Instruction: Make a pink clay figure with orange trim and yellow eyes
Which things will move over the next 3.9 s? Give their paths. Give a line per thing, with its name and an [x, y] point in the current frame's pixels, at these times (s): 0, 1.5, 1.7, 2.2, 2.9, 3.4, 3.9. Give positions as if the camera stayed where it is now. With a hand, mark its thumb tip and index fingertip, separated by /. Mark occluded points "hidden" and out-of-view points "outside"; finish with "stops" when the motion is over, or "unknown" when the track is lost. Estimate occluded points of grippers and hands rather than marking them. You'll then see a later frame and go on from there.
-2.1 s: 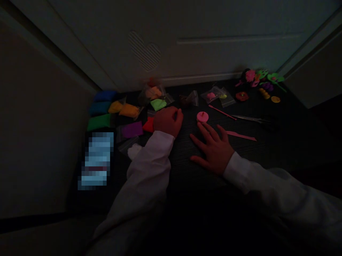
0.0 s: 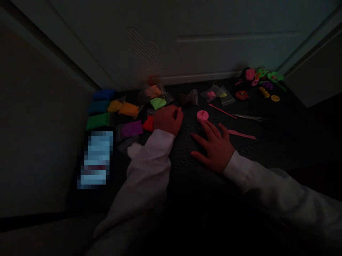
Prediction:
right hand: [193, 153]/[193, 134] [196, 156]/[197, 135] [194, 160]/[195, 138] [194, 158]/[195, 138] [199, 159]/[200, 138] [197, 160]/[199, 138] [206, 144]/[206, 136]

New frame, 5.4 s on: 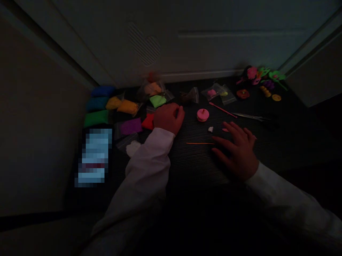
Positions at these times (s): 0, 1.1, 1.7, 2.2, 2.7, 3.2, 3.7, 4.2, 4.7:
thin orange clay strand: [201, 144] [202, 110] [204, 103] [204, 107] [203, 108] [203, 107] [203, 107] [205, 103] [207, 159]
left hand: [182, 108]/[179, 113] [197, 116]/[197, 112] [197, 109]/[195, 109] [199, 112]/[196, 113] [198, 115]/[199, 114] [200, 117]/[202, 113] [202, 117]/[201, 114] [195, 102]/[195, 99] [197, 153]/[194, 150]
right hand: [214, 151]/[213, 139] [210, 111]/[207, 110] [214, 106]/[209, 103] [214, 110]/[210, 109] [214, 113]/[208, 111] [212, 114]/[207, 112] [211, 114]/[207, 113] [215, 105]/[213, 103] [221, 162]/[215, 148]

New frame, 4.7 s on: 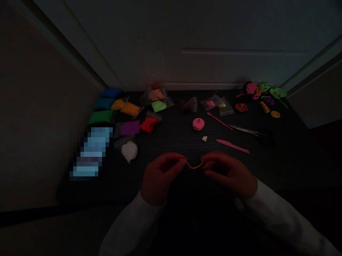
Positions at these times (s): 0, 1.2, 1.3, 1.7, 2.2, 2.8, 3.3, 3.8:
thin orange clay strand: [193, 168] [212, 233] [209, 217] [190, 166] [183, 161] stops
left hand: [185, 161]/[183, 158] [205, 237]/[208, 237] [198, 220]/[201, 220] [182, 167]/[180, 163] [175, 172]/[177, 161] [191, 176]/[189, 161] [198, 179]/[188, 160] [193, 178]/[183, 160]
right hand: [207, 173]/[203, 159] [222, 238]/[222, 238] [217, 222]/[214, 216] [203, 171]/[196, 164] [208, 169]/[203, 169] [191, 177]/[188, 159] [188, 178]/[187, 160] [191, 178]/[191, 158]

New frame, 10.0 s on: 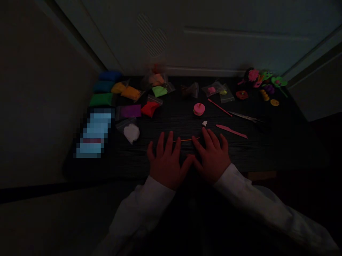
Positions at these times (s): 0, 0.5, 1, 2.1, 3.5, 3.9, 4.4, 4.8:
right hand: [191, 157]/[194, 138] [191, 156]/[195, 138] [193, 156]/[197, 138] [195, 155]/[199, 137] [196, 141]/[194, 140] [195, 142]/[194, 140] [195, 145]/[191, 142] [196, 149]/[193, 141]

